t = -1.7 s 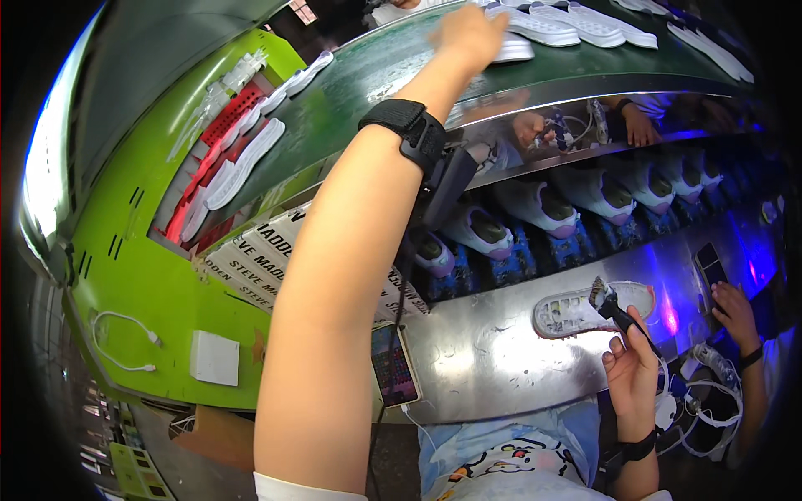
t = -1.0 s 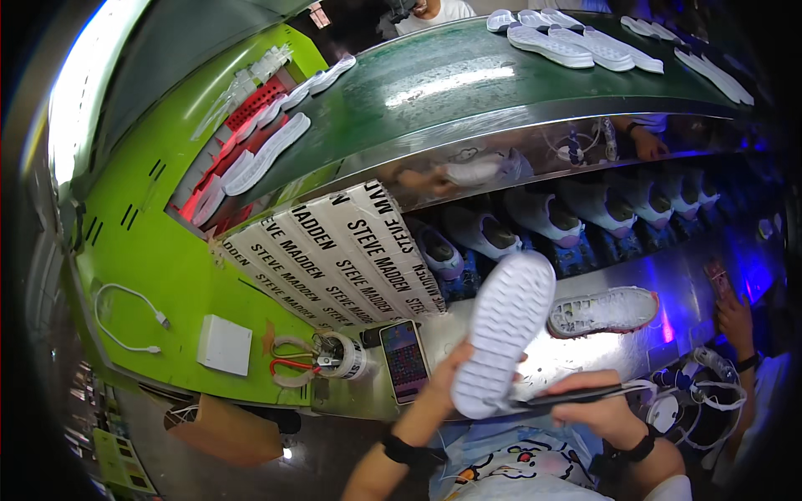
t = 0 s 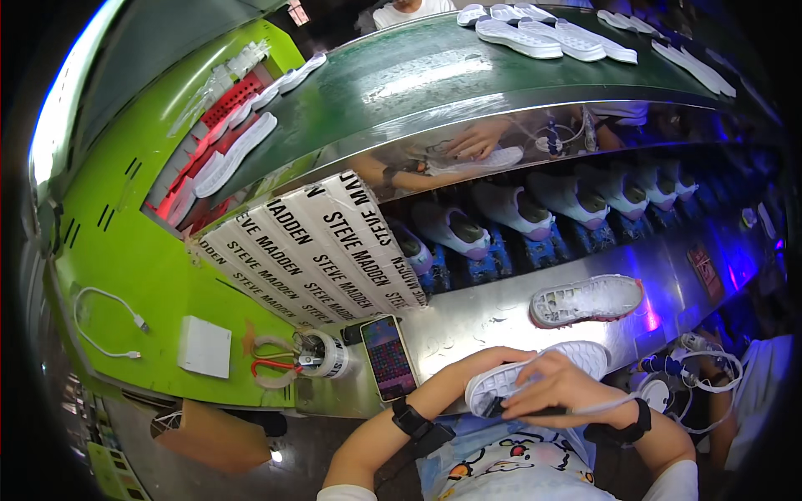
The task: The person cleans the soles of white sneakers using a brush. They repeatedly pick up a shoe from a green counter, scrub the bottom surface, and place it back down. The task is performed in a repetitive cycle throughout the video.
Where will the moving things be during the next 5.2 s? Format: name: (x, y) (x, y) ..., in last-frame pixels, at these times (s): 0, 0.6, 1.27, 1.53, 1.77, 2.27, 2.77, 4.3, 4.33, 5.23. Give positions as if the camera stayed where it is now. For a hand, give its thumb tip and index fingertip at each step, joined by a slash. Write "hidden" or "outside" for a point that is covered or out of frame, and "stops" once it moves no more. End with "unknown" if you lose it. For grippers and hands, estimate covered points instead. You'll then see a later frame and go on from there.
black brush with tube: (526, 408) (509, 404) (544, 406) (555, 403) (575, 399) (644, 337) (652, 323) (562, 334) (564, 353) (553, 413)
white sneaker sole: (533, 374) (499, 349) (503, 328) (540, 335) (544, 354) (307, 141) (239, 130) stops
white sneaker sole: (518, 39) (518, 39) (518, 39) (518, 39) (518, 39) (518, 39) (510, 31) (526, 338) (531, 337) (558, 364)
left hand: (524, 359)/(535, 373) (473, 348)/(513, 328) (477, 319)/(523, 313) (514, 335)/(539, 327) (517, 359)/(541, 335) (389, 168)/(427, 152) (489, 38)/(480, 43) (487, 355)/(521, 340) (491, 354)/(522, 338) (539, 354)/(558, 360)
right hand: (532, 420)/(510, 414) (507, 409)/(497, 398) (526, 409)/(515, 412) (538, 411)/(528, 407) (555, 410)/(545, 404) (639, 351)/(634, 342) (649, 341)/(654, 311) (557, 362)/(560, 332) (551, 378)/(551, 352) (556, 427)/(536, 420)

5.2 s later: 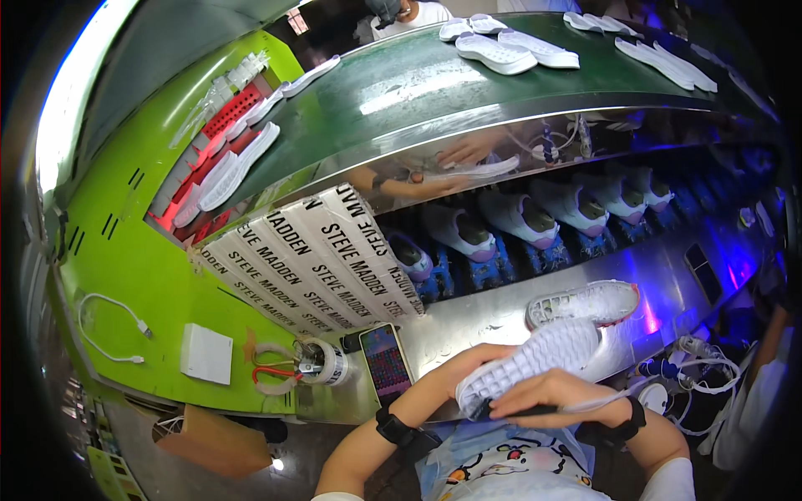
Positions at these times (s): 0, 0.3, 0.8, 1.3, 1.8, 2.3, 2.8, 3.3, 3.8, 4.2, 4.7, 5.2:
black brush with tube: (520, 410) (559, 418) (504, 397) (534, 387) (538, 407) (565, 385) (515, 408) (607, 371) (649, 326) (640, 324) (541, 332) (573, 346)
white sneaker sole: (529, 366) (503, 397) (486, 341) (491, 325) (544, 364) (520, 353) (503, 319) (355, 186) (260, 153) stops
white sneaker sole: (495, 53) (495, 53) (495, 53) (495, 53) (495, 53) (495, 53) (495, 53) (495, 53) (448, 63) (262, 177) (508, 351) (546, 368)
left hand: (510, 357)/(529, 362) (508, 361)/(520, 377) (460, 343)/(501, 322) (458, 328)/(508, 316) (512, 365)/(530, 349) (513, 349)/(528, 334) (461, 323)/(508, 314) (355, 196)/(404, 161) (434, 70)/(425, 73) (226, 191)/(222, 204) (476, 405)/(474, 401) (399, 394)/(390, 376)
right hand: (523, 422)/(504, 415) (551, 419)/(534, 414) (503, 394)/(498, 378) (515, 404)/(503, 411) (538, 419)/(529, 415) (564, 395)/(556, 390) (530, 422)/(518, 417) (638, 357)/(614, 375) (656, 344)/(655, 321) (650, 341)/(647, 317) (554, 344)/(544, 323) (586, 354)/(577, 336)

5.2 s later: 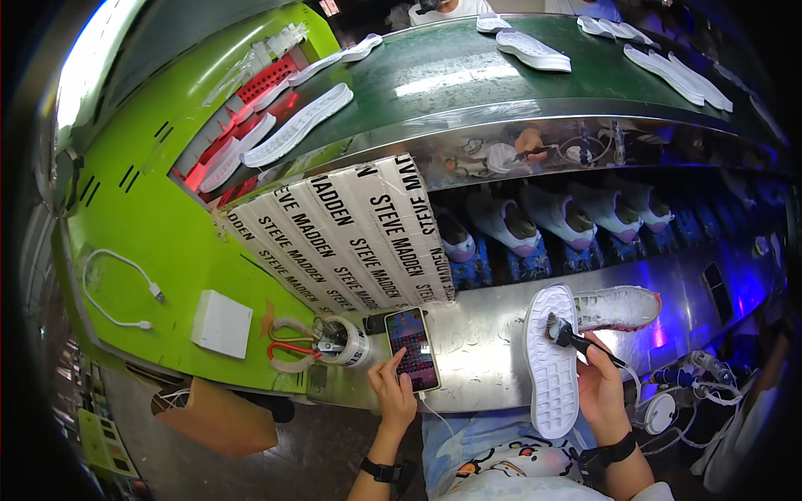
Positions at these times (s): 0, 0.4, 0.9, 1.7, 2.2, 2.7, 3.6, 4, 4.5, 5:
black brush with tube: (580, 342) (583, 346) (582, 348) (582, 350) (584, 351) (582, 319) (562, 385) (575, 408) (589, 330) (574, 394)
white sneaker sole: (553, 361) (556, 362) (552, 365) (553, 367) (555, 368) (548, 336) (546, 317) (566, 379) (548, 341) (544, 317)
left hand: (406, 375)/(399, 357) (403, 373)/(392, 354) (403, 373)/(393, 355) (401, 373)/(388, 355) (399, 374)/(391, 357) (504, 344)/(549, 344) (509, 324)/(543, 324) (549, 357)/(559, 373) (507, 344)/(559, 333) (511, 314)/(558, 310)
right hand: (592, 351)/(585, 334) (596, 354)/(590, 337) (595, 355)/(587, 338) (595, 356)/(587, 340) (598, 356)/(590, 341) (593, 330)/(584, 312) (545, 416)/(532, 401) (565, 419)/(550, 413) (584, 340)/(585, 319) (559, 389)/(545, 396)

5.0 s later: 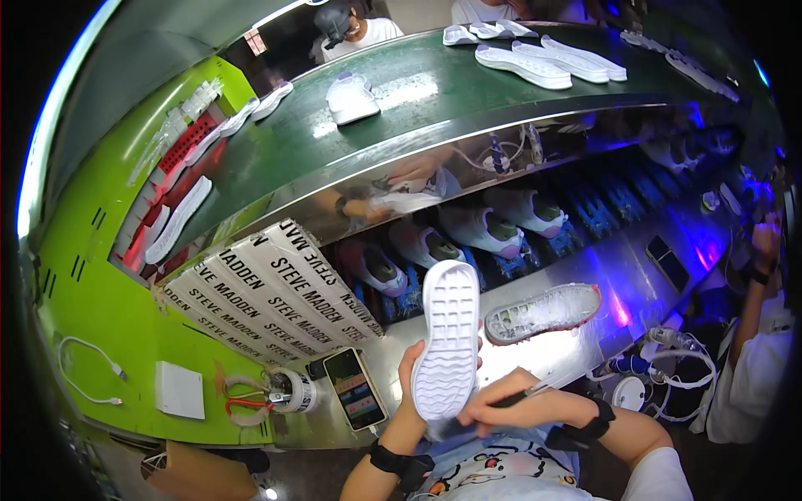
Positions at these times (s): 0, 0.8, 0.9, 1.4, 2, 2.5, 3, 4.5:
black brush with tube: (495, 406) (569, 357) (552, 370) (592, 320) (600, 322) (596, 310) (592, 309) (522, 340)
white sneaker sole: (447, 342) (475, 347) (387, 287) (183, 205) stops
white sneaker sole: (352, 99) (352, 99) (352, 99) (352, 99) (352, 99) (352, 99) (337, 101) (498, 361)
left hand: (421, 342)/(470, 329) (470, 325)/(497, 310) (384, 266)/(439, 249) (327, 389)/(320, 373) (327, 386)/(321, 372) (256, 310)/(265, 296) (341, 88)/(324, 113) (356, 393)/(357, 374)
right hand: (477, 404)/(467, 412) (551, 356)/(540, 358) (595, 361)/(567, 376) (626, 303)/(603, 311) (631, 305)/(612, 310) (627, 296)/(602, 295) (606, 321)/(599, 301) (536, 349)/(526, 331)

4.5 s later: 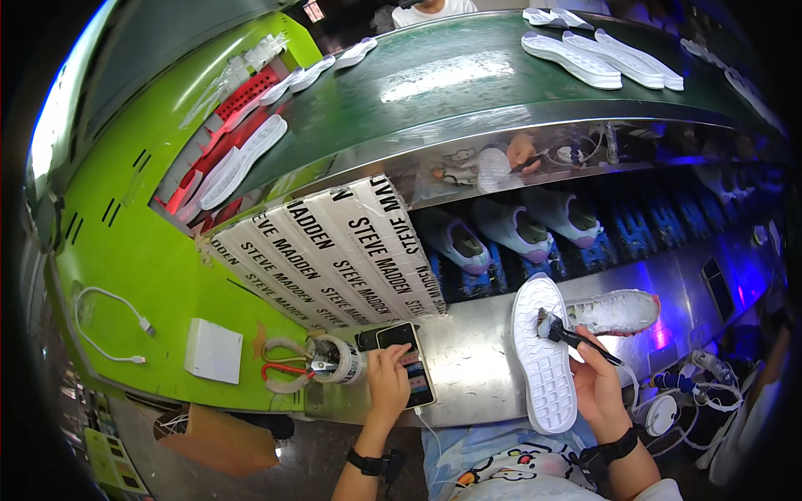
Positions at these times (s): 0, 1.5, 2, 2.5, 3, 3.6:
black brush with tube: (571, 338) (542, 417) (563, 386) (545, 413) (565, 408) (637, 370)
white sneaker sole: (544, 354) (552, 367) (533, 339) (521, 334) (568, 340) (563, 358)
left hand: (398, 365)/(403, 346) (525, 350)/(540, 357) (498, 334)/(539, 316) (494, 330)/(539, 320) (544, 326)/(572, 333) (562, 333)/(571, 345)
right hand: (583, 349)/(576, 330) (537, 429)/(520, 424) (560, 399)/(549, 381) (533, 414)/(520, 417) (556, 421)/(545, 417) (634, 371)/(627, 377)

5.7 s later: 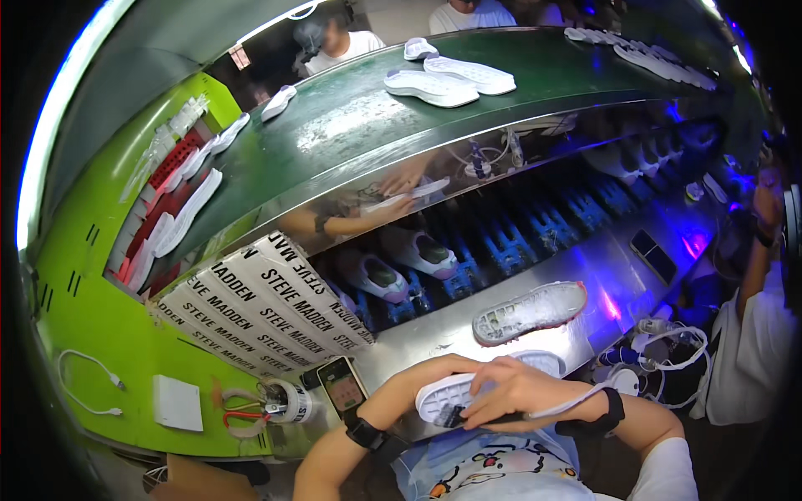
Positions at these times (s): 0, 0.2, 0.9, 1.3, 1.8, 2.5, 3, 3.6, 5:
black brush with tube: (489, 416) (519, 371) (489, 408) (485, 421) (533, 396) (579, 322) (594, 313) (472, 436) (501, 411)
white sneaker sole: (486, 387) (460, 363) (433, 345) (480, 346) (480, 370) (198, 194) stops
white sneaker sole: (431, 88) (431, 88) (431, 88) (431, 88) (431, 88) (431, 88) (417, 241) (445, 349) (455, 334)
left hand: (476, 365)/(488, 378) (428, 348)/(463, 341) (408, 343)/(452, 323) (454, 337)/(492, 344) (489, 347)/(498, 359) (366, 95)/(349, 118) (391, 254)/(403, 224) (414, 360)/(451, 344) (412, 346)/(459, 323)
right hand: (491, 430)/(473, 427) (508, 396)/(494, 383) (470, 414)/(458, 410) (490, 434)/(478, 428) (531, 404)/(522, 399) (581, 335)/(578, 314) (589, 339)/(583, 314) (475, 433)/(461, 420) (482, 424)/(468, 422)

